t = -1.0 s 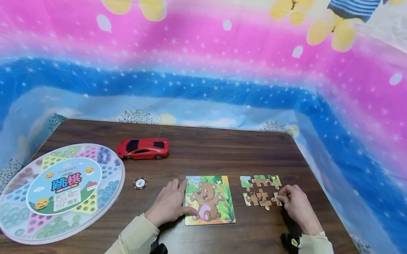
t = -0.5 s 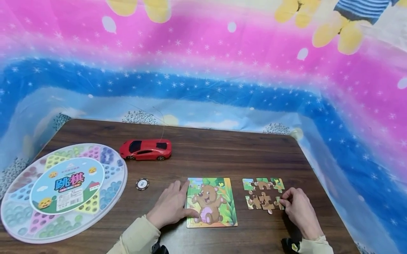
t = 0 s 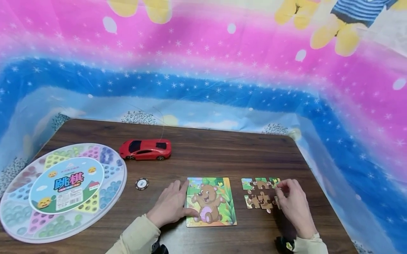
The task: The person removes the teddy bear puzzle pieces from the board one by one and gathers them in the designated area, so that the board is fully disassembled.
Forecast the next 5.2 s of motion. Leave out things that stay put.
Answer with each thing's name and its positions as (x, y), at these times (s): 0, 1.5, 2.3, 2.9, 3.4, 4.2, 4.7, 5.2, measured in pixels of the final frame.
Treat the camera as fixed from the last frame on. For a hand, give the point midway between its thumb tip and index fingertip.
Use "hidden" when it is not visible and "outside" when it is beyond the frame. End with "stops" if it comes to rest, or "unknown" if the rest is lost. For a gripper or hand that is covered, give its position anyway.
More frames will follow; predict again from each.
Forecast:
yellow corner puzzle piece with bear foot: (195, 218) (195, 218) (195, 217) (195, 216) (196, 215) (251, 209) (257, 222) (257, 223)
right hand: (268, 186) (191, 206) (193, 207) (193, 206) (194, 205) (246, 200) (253, 211) (253, 212)

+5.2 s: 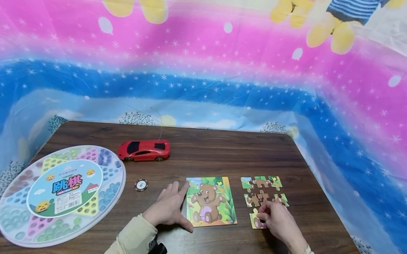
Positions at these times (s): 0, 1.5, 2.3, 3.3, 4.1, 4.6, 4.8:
right hand: (253, 210) (229, 202) (205, 209) stops

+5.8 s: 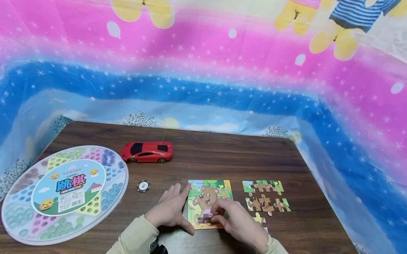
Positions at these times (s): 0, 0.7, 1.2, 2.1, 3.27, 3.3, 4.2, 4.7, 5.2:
puzzle piece with pink bear belly: (208, 218) (255, 204) (277, 224) stops
right hand: (208, 213) (253, 196) (273, 213) (272, 215) (260, 206) (258, 205) (222, 209) (222, 212) (223, 212)

